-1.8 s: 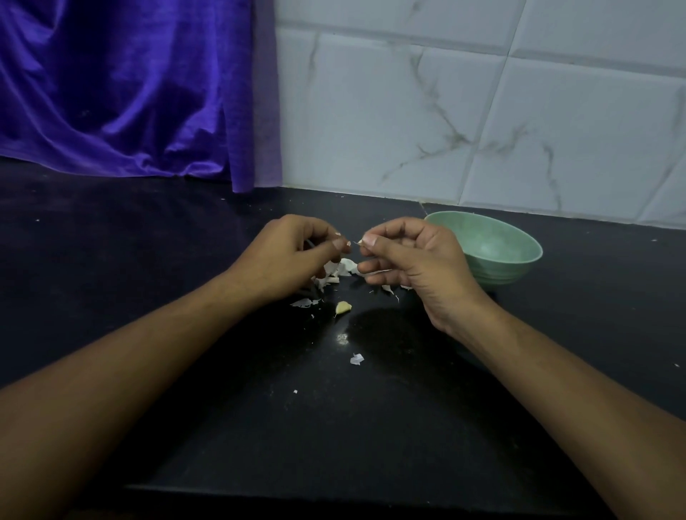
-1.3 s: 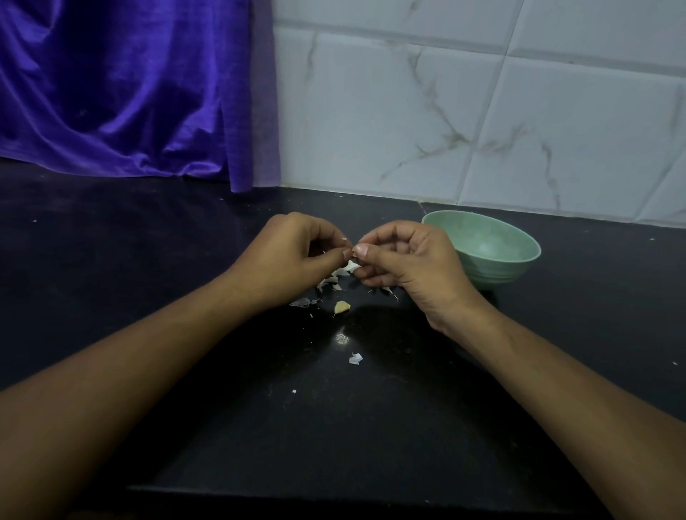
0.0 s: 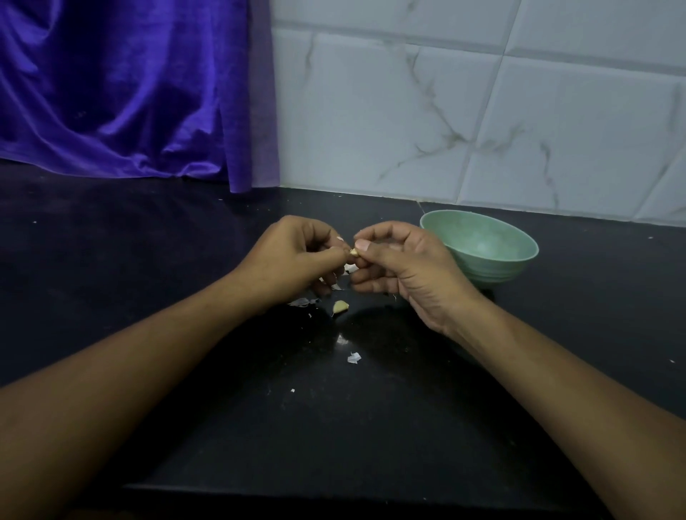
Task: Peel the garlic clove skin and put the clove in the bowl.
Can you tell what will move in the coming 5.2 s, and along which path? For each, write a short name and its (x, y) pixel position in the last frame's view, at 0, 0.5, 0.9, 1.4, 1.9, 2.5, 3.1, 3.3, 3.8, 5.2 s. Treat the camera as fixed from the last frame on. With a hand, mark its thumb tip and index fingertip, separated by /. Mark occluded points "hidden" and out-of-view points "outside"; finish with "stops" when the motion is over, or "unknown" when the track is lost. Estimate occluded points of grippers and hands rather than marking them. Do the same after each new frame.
small garlic clove: (354, 253) (357, 239) (358, 242) (358, 247) (354, 250) (353, 249) (354, 248) (352, 250) (356, 238) (358, 247)
left hand: (348, 251)/(345, 263) (345, 246)/(340, 257) (345, 242)/(338, 259) (355, 246)/(351, 249) (348, 254)/(347, 246) (346, 254)/(344, 241) (345, 249)/(346, 240) (342, 248)/(342, 238) (339, 241)/(343, 237) (355, 249)/(354, 243)
right hand: (359, 248)/(356, 245) (364, 242)/(357, 236) (365, 245)/(363, 239) (359, 252)/(361, 244) (358, 259)/(359, 247) (357, 256)/(354, 246) (357, 254)/(355, 245) (356, 256)/(354, 247) (358, 245)/(355, 238) (365, 255)/(359, 259)

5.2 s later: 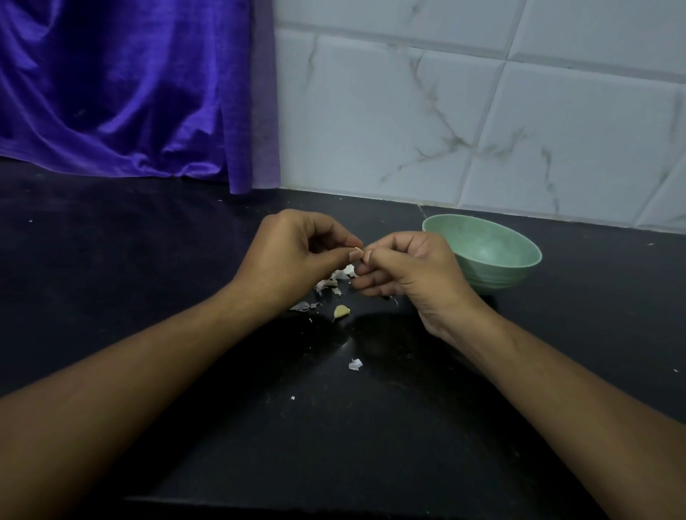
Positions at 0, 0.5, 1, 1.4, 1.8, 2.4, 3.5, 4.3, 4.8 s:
small garlic clove: (360, 251) (361, 247) (367, 237) (358, 233) (355, 244) (357, 251) (357, 249) (354, 229) (355, 240)
left hand: (357, 253)/(356, 247) (358, 250)/(362, 240) (364, 242)/(365, 238) (357, 242)/(358, 232) (356, 253)/(351, 245) (358, 261)/(351, 252) (361, 258)/(353, 251) (350, 241)/(353, 227) (353, 251)/(355, 237)
right hand: (367, 259)/(361, 263) (366, 254)/(360, 258) (357, 265)/(356, 266) (365, 252)/(369, 259) (364, 245)/(364, 248) (363, 252)/(363, 254) (364, 251)/(364, 252) (370, 245)/(366, 250) (363, 245)/(361, 247)

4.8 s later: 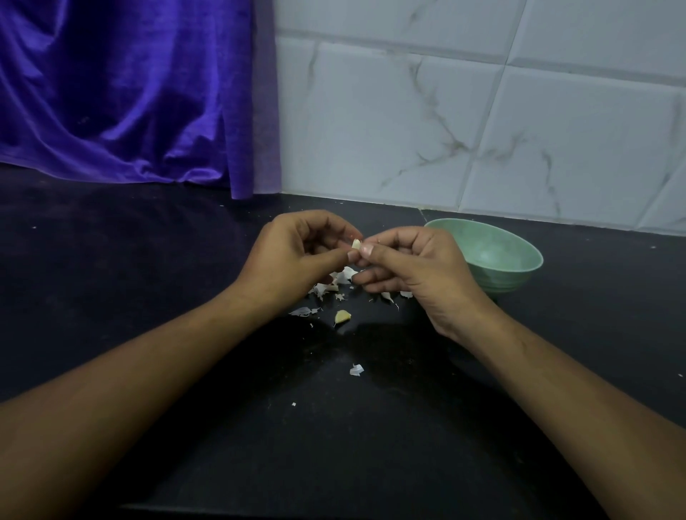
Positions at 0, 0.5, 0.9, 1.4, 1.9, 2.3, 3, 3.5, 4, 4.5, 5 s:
left hand: (353, 256)/(356, 242) (358, 251)/(357, 237) (354, 249)/(359, 235) (362, 257)/(357, 243) (359, 259)/(357, 251) (362, 256)/(366, 236) (349, 243)/(350, 235) (356, 246)/(352, 245) stops
right hand: (364, 250)/(361, 252) (366, 263)/(363, 268) (369, 244)/(365, 245) (369, 249)/(365, 250) (368, 252)/(366, 255) (368, 248)/(366, 253) (363, 256)/(376, 252) (361, 251)/(362, 249) (368, 254)/(365, 255) stops

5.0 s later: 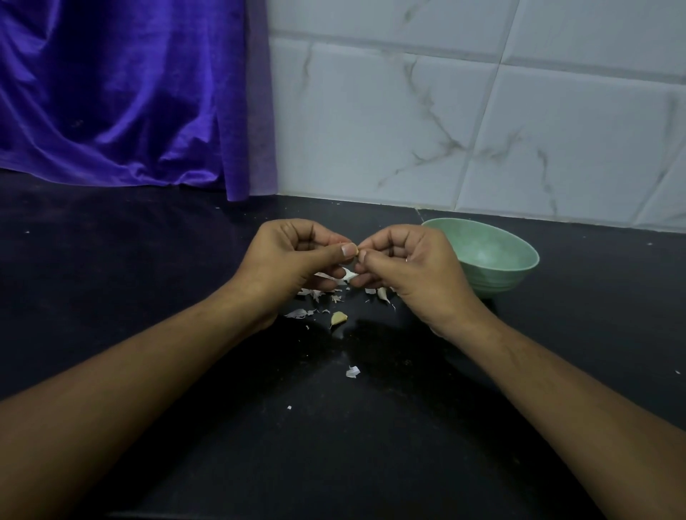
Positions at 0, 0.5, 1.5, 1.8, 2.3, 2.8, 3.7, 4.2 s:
left hand: (352, 251)/(346, 252) (352, 255)/(345, 255) (352, 262)/(347, 262) (357, 265)/(352, 261) (351, 261)/(352, 254) (350, 262)/(347, 250) (344, 259)/(335, 247) (342, 257)/(332, 250)
right hand: (363, 256)/(359, 257) (360, 259)/(358, 259) (361, 268)/(359, 269) (366, 259)/(364, 262) (371, 248)/(370, 253) (355, 261)/(357, 249) (348, 269)/(353, 257) (355, 264)/(357, 252)

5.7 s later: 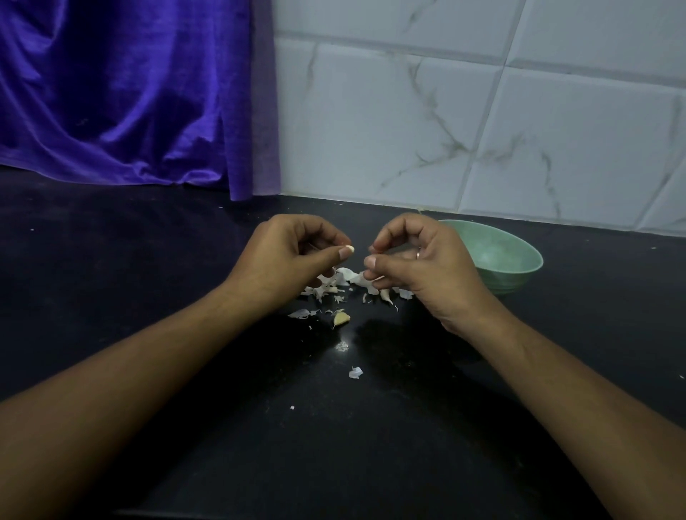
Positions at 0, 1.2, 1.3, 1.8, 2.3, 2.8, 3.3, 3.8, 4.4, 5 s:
yellowish garlic clove: (341, 318) (341, 318) (341, 318) (341, 318) (344, 315) (347, 312) (353, 308) (361, 293) (371, 275) (371, 268)
left hand: (347, 250)/(346, 247) (346, 244)/(354, 252) (347, 247)/(354, 255) (359, 283)/(351, 290) (352, 320)/(347, 311) (354, 303)/(348, 302) (355, 300)/(349, 304) (362, 279)/(359, 278) (354, 278)/(362, 274) (368, 275)/(363, 274)
right hand: (371, 264)/(379, 250) (448, 211)/(445, 212) (456, 215)/(452, 218) (441, 206)/(431, 210) (357, 288)/(360, 294) (360, 269)/(367, 281) (361, 268)/(369, 284) (361, 288)/(366, 271) (369, 284)/(378, 272) (374, 277)/(373, 271)

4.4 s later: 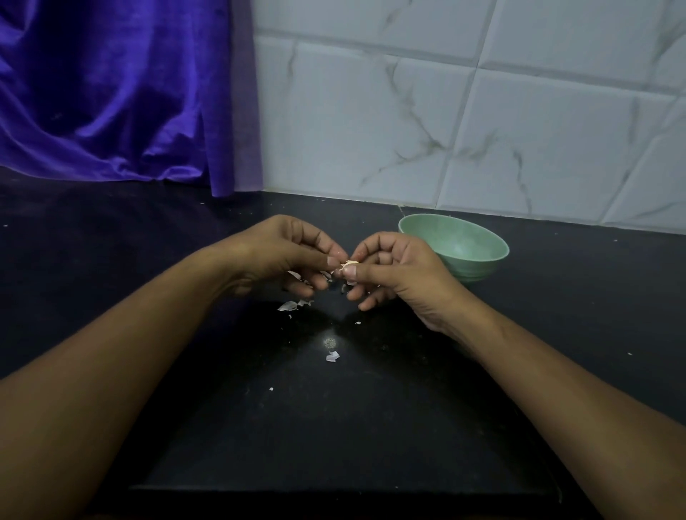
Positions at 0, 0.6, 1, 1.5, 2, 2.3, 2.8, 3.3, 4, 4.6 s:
yellowish garlic clove: (348, 265) (348, 258) (346, 264) (350, 262) (353, 260) (350, 248) (354, 252) stops
left hand: (332, 268)/(340, 265) (345, 265)/(340, 265) (339, 260)/(342, 266) (349, 259)/(333, 269) stops
right hand: (346, 274)/(355, 263) (351, 267)/(350, 262) (349, 272)/(353, 269) (354, 265)/(356, 264) (357, 263)/(354, 262) (355, 254)/(353, 248) (355, 259)/(356, 253) (353, 261)/(357, 261) (356, 256)/(356, 257) (357, 258)/(359, 254)

